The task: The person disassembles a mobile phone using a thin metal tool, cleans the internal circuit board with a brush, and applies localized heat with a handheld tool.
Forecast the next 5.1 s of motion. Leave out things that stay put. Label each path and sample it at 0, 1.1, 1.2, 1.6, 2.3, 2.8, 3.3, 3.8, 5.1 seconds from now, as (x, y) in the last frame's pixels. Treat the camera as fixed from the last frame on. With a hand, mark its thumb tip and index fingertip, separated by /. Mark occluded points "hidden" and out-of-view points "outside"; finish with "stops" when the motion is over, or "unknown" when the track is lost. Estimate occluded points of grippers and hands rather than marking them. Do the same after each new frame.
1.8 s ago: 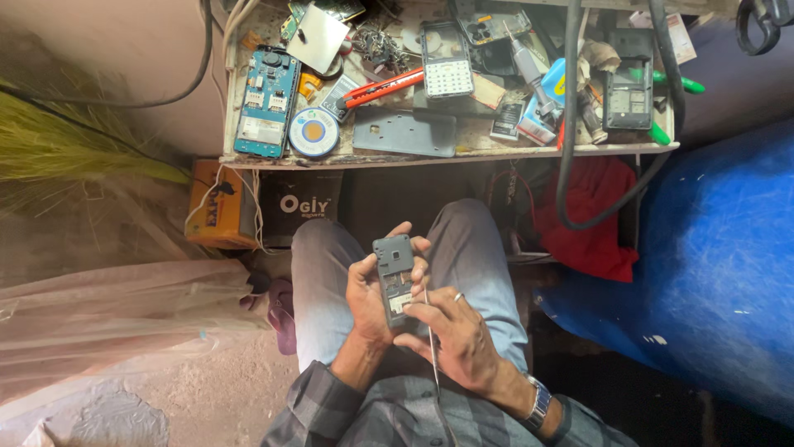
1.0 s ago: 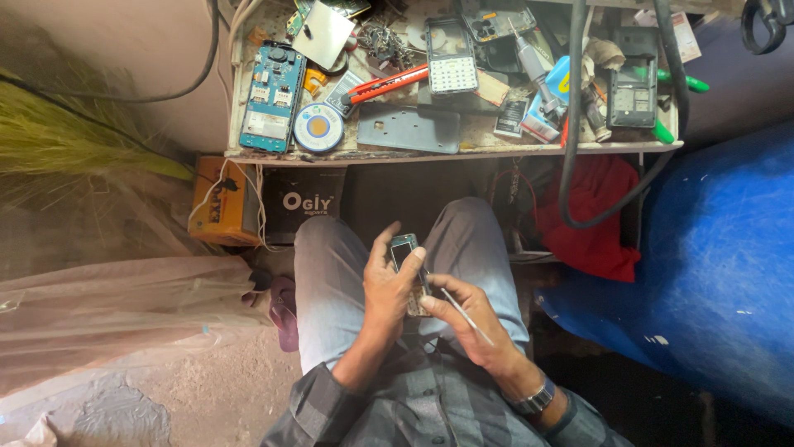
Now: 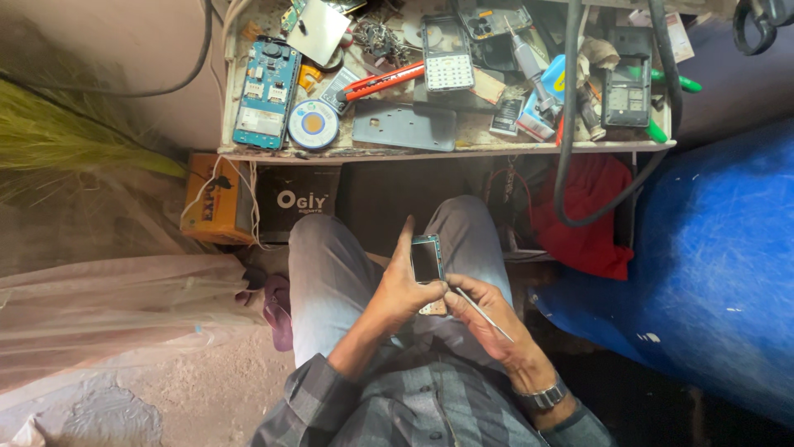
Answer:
thin metal pry tool: (483, 314) (501, 305) (497, 307) (531, 287) (523, 281) (523, 276) (526, 279) (518, 280) (521, 297)
teal circuit board with white keypad: (429, 282) (453, 270) (454, 270) (452, 274) (453, 277) (454, 277) (453, 277) (454, 277) (462, 273)
small LCD screen with silver back: (426, 261) (455, 249) (454, 251) (454, 254) (456, 257) (456, 258) (454, 258) (455, 258) (466, 253)
left hand: (443, 285)/(407, 216) (467, 299)/(435, 230) (462, 303)/(433, 237) (459, 305)/(432, 238) (461, 308)/(434, 242) (460, 309)/(433, 241) (461, 305)/(433, 239) (460, 309)/(430, 240) (439, 274)/(454, 272)
right hand: (448, 297)/(435, 282) (466, 285)/(453, 275) (463, 286)/(452, 275) (498, 268)/(493, 255) (486, 268)/(484, 260) (485, 264)/(481, 262) (488, 268)/(485, 262) (484, 267)/(480, 262) (480, 282)/(468, 276)

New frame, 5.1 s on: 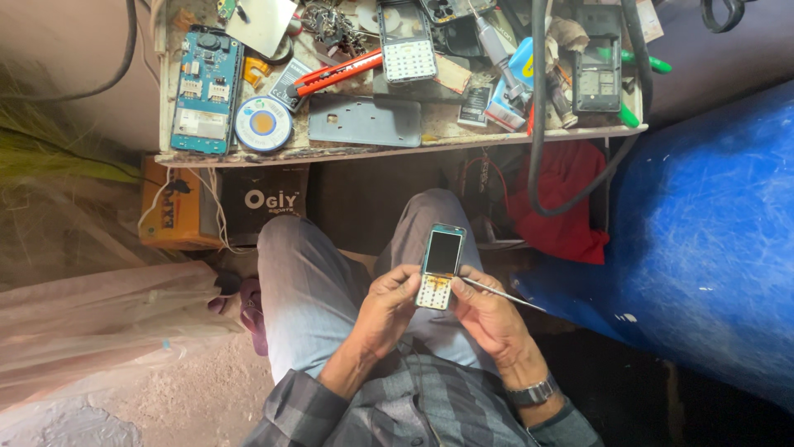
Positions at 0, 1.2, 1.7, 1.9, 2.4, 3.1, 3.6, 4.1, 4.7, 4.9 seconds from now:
thin metal pry tool: (501, 294) (508, 292) (510, 273) (510, 285) (512, 275) (508, 265) (514, 263) (511, 266) (519, 266) (494, 267)
teal circuit board with white keypad: (439, 273) (413, 286) (413, 289) (413, 289) (413, 293) (415, 297) (413, 298) (414, 303) stops
small LCD screen with silver back: (443, 252) (428, 280) (426, 284) (427, 284) (426, 289) (429, 293) (428, 294) (429, 300) stops
left hand: (415, 275)/(431, 273) (405, 267)/(408, 277) (404, 270)/(407, 278) (406, 270)/(407, 280) (404, 273)/(407, 279) (407, 275)/(408, 282) (404, 277)/(406, 284) (406, 281)/(405, 293) stops
right hand: (458, 281)/(446, 275) (463, 276)/(459, 270) (467, 271)/(461, 270) (464, 279)/(460, 274) (473, 276)/(466, 272) (479, 273)/(470, 271) (478, 273)/(470, 272) (480, 278)/(471, 277) (473, 281)/(466, 279) (475, 280)/(465, 281)

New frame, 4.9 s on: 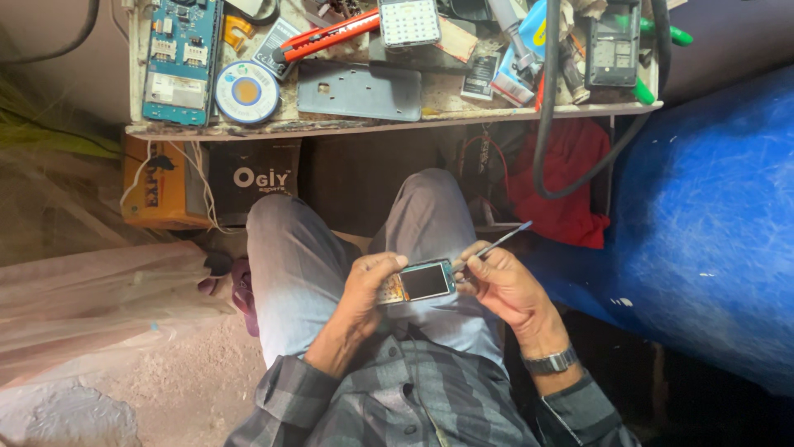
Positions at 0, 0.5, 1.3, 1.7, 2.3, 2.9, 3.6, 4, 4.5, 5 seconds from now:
thin metal pry tool: (495, 243) (488, 239) (475, 227) (507, 250) (606, 252) (687, 235) (552, 173) (506, 206) (429, 224) (430, 224)
dark grey phone housing: (419, 263) (418, 265) (414, 246) (412, 249) (411, 268) outside outside stops
teal circuit board with white keypad: (408, 284) (410, 287) (413, 272) (422, 288) (501, 311) (551, 278) (491, 217) (417, 253) (414, 255) (421, 251)
small LCD screen with silver back: (424, 282) (423, 285) (426, 266) (439, 290) (513, 311) (570, 278) hidden hidden (403, 245) hidden
left hand: (401, 261)/(406, 271) (400, 259)/(407, 267) (387, 245)/(401, 251) (380, 243)/(397, 247) (392, 261)/(406, 263) outside (480, 290)/(480, 205) (391, 261)/(439, 217) (405, 277)/(426, 218) (425, 278)/(424, 212)
right hand: (474, 257)/(464, 258) (467, 259)/(458, 261) (445, 261)/(452, 251) (468, 293)/(476, 281) (545, 306)/(550, 293) (600, 281)/(609, 273) (497, 228)/(501, 219) (472, 246)/(463, 239) (420, 266)/(423, 244) (429, 258)/(434, 249)

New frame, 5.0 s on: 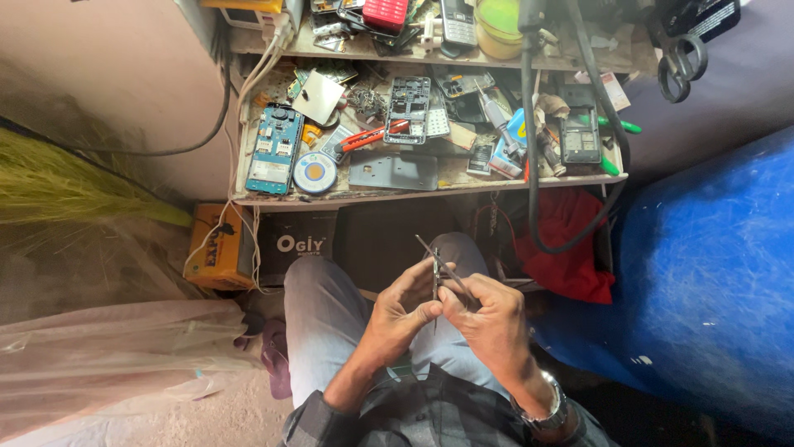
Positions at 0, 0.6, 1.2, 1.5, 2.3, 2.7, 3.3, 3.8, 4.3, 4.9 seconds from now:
thin metal pry tool: (443, 266) (446, 265) (455, 259) (467, 261) (469, 268) (522, 226) (528, 233) (465, 260) (529, 188) hidden
teal circuit board with white keypad: (437, 288) (438, 290) (439, 296) (434, 293) (435, 293) (488, 260) (502, 258) (442, 278) (402, 273) (401, 273)
small LCD screen with silver back: hidden hidden hidden hidden hidden (392, 218) (387, 165) (377, 167) stops
left hand: (441, 308)/(438, 259) (444, 308)/(440, 261) (431, 299)/(449, 272) (416, 289)/(446, 264) (421, 286)/(437, 265) (399, 235)/(398, 224) (380, 164)/(367, 144) (458, 315)/(446, 256) (423, 294)/(383, 243) (414, 292)/(366, 248)
right hand: (443, 293)/(447, 286) (446, 292)/(448, 289) (445, 291)/(442, 285) (450, 302)/(463, 293) (459, 306)/(456, 303) (510, 275)/(503, 278) (524, 272)/(511, 275) (458, 301)/(448, 303) (536, 207)/(542, 176) (501, 137)/(505, 117)

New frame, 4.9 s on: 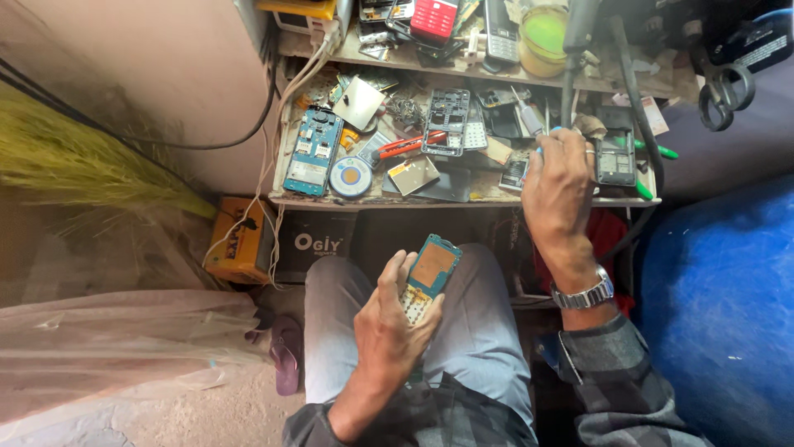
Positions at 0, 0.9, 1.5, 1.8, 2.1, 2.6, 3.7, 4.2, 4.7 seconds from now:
teal circuit board with white keypad: (427, 279) (486, 221) (511, 163) (478, 173) (356, 144) (350, 150) stops
blue circuit board with SIM slots: (314, 151) (314, 151) (317, 140) (286, 134) (304, 212) (325, 256) (364, 258) stops
left hand: (439, 299)/(397, 253) (357, 198)/(313, 149) (325, 162)/(292, 127) (277, 134)/(280, 121) (287, 217)/(295, 196) (299, 249)/(332, 223) (351, 279)/(363, 231) (361, 288)/(367, 232) (353, 283)/(368, 233)
right hand: (534, 156)/(540, 138) (510, 218)/(516, 181) (531, 157)/(538, 126) (501, 164)/(506, 125) (376, 128)/(374, 95) (389, 178)/(390, 162) (370, 280)/(371, 268) (375, 280)/(379, 271) (379, 284)/(377, 268)

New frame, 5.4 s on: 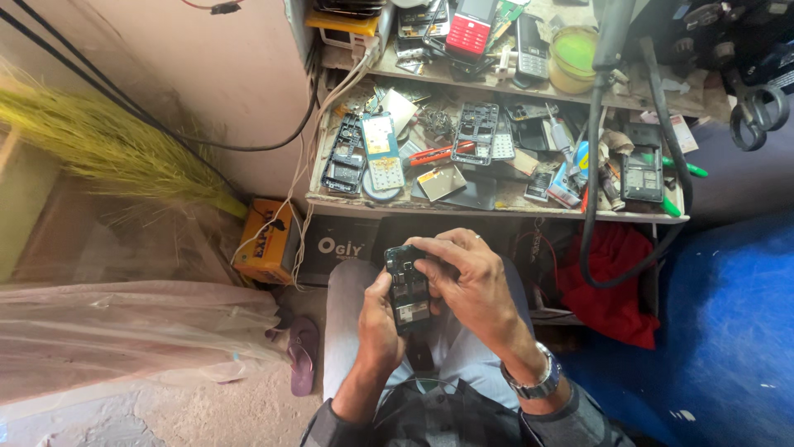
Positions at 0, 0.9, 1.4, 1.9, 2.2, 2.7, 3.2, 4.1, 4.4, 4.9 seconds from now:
thin metal pry tool: hidden hidden hidden hidden hidden hidden hidden (515, 243) (512, 264) (497, 269)
blue circuit board with SIM slots: (408, 287) (410, 287) (406, 289) (406, 283) (405, 283) (407, 284) (390, 293) (401, 294) stops
left hand: (382, 275)/(420, 267) (385, 281)/(407, 249) (384, 276)/(393, 245) (427, 292)/(405, 245) (424, 288)/(404, 249) (426, 288)/(401, 250) (413, 295)/(387, 259) (426, 297)/(398, 262) (426, 299)/(398, 264) (426, 305)/(401, 267)
right hand: (420, 267)/(413, 243) (421, 266)/(424, 258) (426, 272)/(419, 253) (432, 270)/(420, 264) (432, 273)/(418, 271) (428, 274)/(417, 269) (553, 156)/(580, 143) (451, 271)/(443, 258) (446, 274)/(444, 267) (441, 280)/(439, 277)

